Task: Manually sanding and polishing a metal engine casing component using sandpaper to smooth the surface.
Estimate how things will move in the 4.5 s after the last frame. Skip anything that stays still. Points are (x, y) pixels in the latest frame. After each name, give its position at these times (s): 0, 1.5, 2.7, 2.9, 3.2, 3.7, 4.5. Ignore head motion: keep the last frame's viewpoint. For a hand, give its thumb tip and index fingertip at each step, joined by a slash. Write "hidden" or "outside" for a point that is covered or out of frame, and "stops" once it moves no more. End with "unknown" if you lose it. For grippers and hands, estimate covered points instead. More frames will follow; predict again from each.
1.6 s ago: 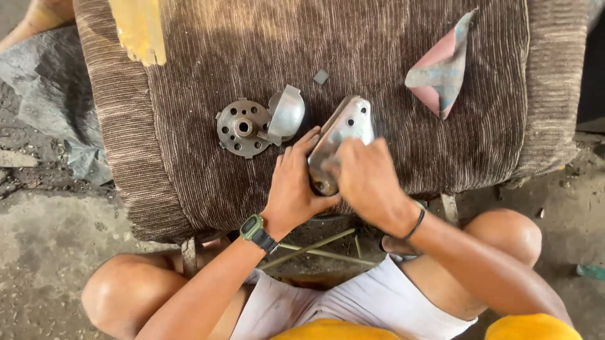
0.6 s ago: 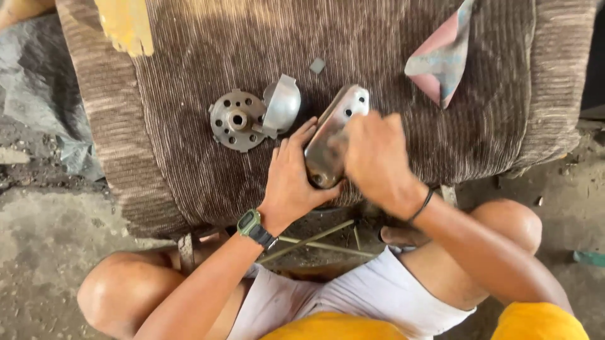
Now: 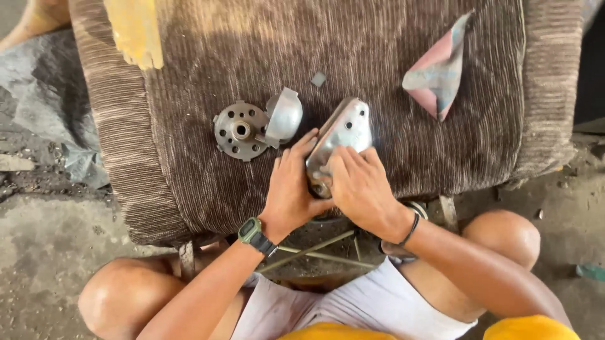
small gray sandpaper strip: hidden hidden hidden (339, 178) (332, 174) (322, 162) (335, 170)
right hand: (325, 174)/(334, 171) (303, 168)/(328, 160) (309, 169)/(331, 164) (324, 182)/(342, 179) (316, 179)/(337, 175) (304, 168)/(328, 163) (318, 175)/(334, 173)

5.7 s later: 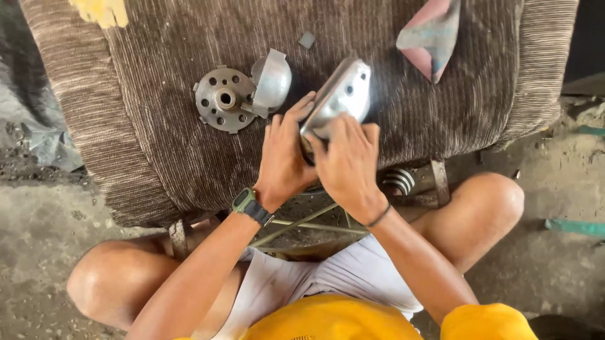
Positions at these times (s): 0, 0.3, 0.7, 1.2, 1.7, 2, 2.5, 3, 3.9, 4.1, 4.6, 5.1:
small gray sandpaper strip: (323, 133) (322, 130) (314, 118) (345, 145) (316, 132) (324, 137) (328, 137) (328, 131) (341, 141) (330, 135) (327, 128) (327, 139)
left hand: (333, 156)/(313, 106) (333, 156)/(315, 105) (331, 151)/(313, 105) (332, 160)/(314, 104) (324, 143)/(312, 103) (329, 150)/(311, 100) (333, 153)/(312, 103) (330, 151)/(311, 102) (331, 161)/(315, 104) (331, 160)/(316, 106) (326, 155)/(313, 101) (325, 153)/(313, 103)
right hand: (302, 134)/(320, 134) (303, 136)/(327, 140) (293, 121)/(317, 125) (324, 146)/(340, 149) (292, 135)/(315, 133) (302, 139)/(323, 138) (307, 140)/(326, 141) (304, 134)/(326, 132) (317, 146)/(335, 144) (304, 138)/(322, 136) (303, 134)/(324, 131) (306, 142)/(324, 142)

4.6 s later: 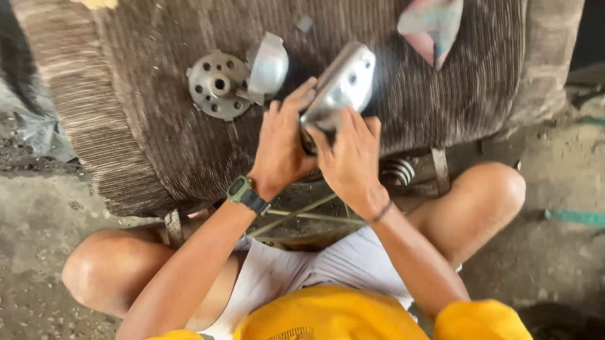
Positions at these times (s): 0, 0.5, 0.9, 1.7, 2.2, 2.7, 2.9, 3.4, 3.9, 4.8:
shiny oblong metal casing: (338, 93) (337, 97) (337, 99) (340, 97) (338, 99) (333, 98) (332, 105) (331, 106) stops
small gray sandpaper strip: (327, 123) (327, 133) (337, 137) (324, 118) (333, 129) (326, 120) (347, 88) (343, 89) (355, 90) (350, 91)
left hand: (326, 150)/(313, 95) (325, 148)/(313, 97) (327, 154)/(314, 99) (329, 155)/(316, 100) (330, 155)/(315, 100) (333, 157)/(312, 99) (331, 155)/(312, 99) (334, 159)/(311, 103) (337, 157)/(309, 101) (331, 157)/(306, 101)
right hand: (302, 129)/(324, 126) (305, 136)/(324, 136) (313, 141)/(332, 142) (300, 123)/(327, 123) (308, 137)/(332, 133) (302, 125)/(327, 124) (326, 91)/(345, 94) (317, 95)/(342, 94) (335, 94)/(353, 96) (330, 98)/(346, 97)

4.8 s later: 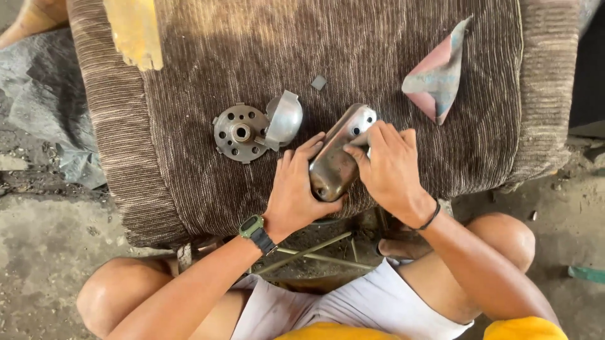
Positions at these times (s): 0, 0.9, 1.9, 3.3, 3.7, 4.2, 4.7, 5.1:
small gray sandpaper strip: (360, 141) (358, 148) (345, 165) (343, 166) (362, 142) (353, 147) (336, 167) (358, 138)
right hand: (342, 146)/(357, 145) (343, 148)/(356, 154) (333, 168)/(345, 171) (330, 169)/(344, 170) (346, 144)/(361, 145) (338, 147)/(354, 150) (323, 173)/(339, 171) (343, 139)/(357, 141)

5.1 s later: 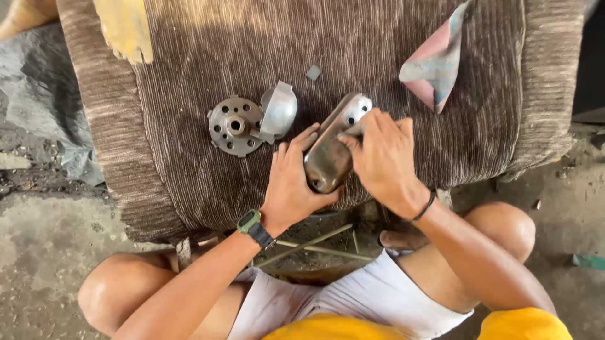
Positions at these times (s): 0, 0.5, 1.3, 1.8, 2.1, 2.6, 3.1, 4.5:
small gray sandpaper strip: (354, 130) (353, 128) (385, 97) (366, 101) (368, 99) (348, 110) (341, 115) (356, 96)
right hand: (338, 132)/(353, 133) (329, 136)/(349, 130) (335, 135)/(380, 108) (313, 153)/(358, 116) (320, 139)/(360, 114) (309, 146)/(338, 130) (303, 148)/(329, 136) (314, 130)/(343, 121)

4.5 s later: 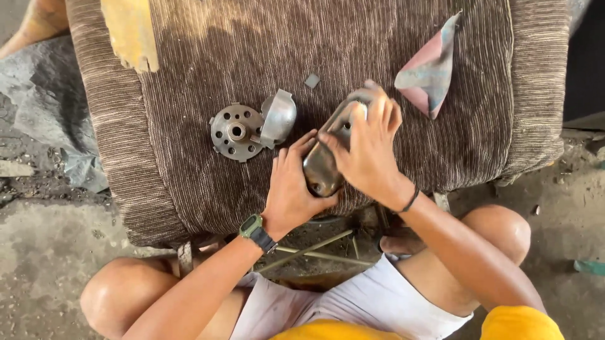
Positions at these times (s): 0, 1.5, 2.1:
shiny oblong metal casing: (334, 147) (347, 150) (343, 144)
left hand: (339, 192)/(314, 144) (358, 203)/(326, 144) (343, 191)/(318, 143)
right hand: (313, 135)/(342, 127) (344, 212)/(344, 155) (328, 215)/(323, 167)

